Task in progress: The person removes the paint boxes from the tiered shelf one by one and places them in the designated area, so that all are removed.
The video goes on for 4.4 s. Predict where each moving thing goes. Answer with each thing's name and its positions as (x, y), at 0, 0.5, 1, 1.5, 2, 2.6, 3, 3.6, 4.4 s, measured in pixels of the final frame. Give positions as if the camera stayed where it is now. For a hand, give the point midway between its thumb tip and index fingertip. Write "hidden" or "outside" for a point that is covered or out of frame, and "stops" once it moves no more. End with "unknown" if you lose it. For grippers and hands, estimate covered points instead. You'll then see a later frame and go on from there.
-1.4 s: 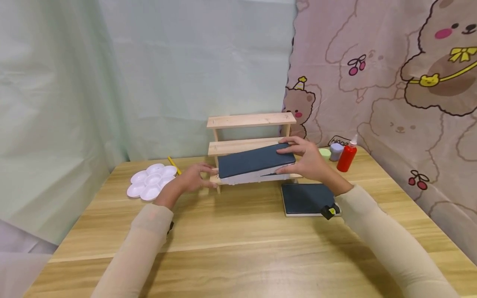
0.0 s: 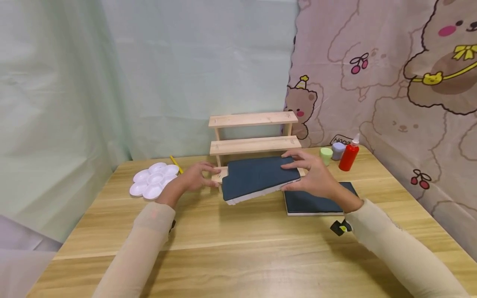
dark blue paint box with white base: (261, 182) (262, 187) (264, 194) (265, 196) (265, 196) (260, 196) (256, 196) (254, 196) (254, 199)
right hand: (274, 179) (275, 184) (276, 190) (275, 193) (274, 195) (269, 193) (265, 193) (263, 196) (263, 199)

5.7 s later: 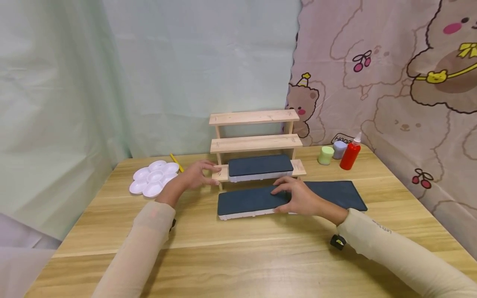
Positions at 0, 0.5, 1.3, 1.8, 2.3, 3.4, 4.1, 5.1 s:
right hand: (264, 204) (264, 206) (265, 207) (267, 201) (270, 185) (268, 169) stops

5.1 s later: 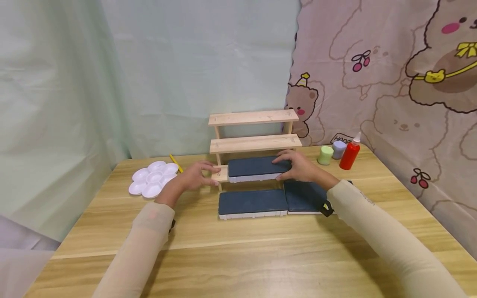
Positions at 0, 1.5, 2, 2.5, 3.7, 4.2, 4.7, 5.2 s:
dark blue paint box with white base: (260, 168) (259, 172) (259, 179) (260, 184) (259, 195) (260, 199) (261, 206) (260, 213)
right hand: (267, 172) (268, 175) (269, 181) (271, 185) (270, 196) (271, 199) (271, 204) (271, 211)

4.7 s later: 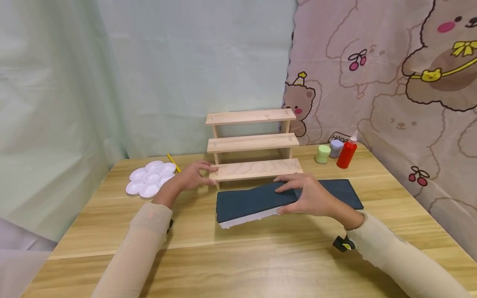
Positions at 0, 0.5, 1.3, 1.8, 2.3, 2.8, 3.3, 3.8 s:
dark blue paint box with white base: (257, 204) (257, 212) (257, 219) (257, 224) (257, 225) stops
right hand: (268, 203) (268, 210) (268, 217) (268, 223) (268, 226) (267, 228) (267, 228) (269, 231)

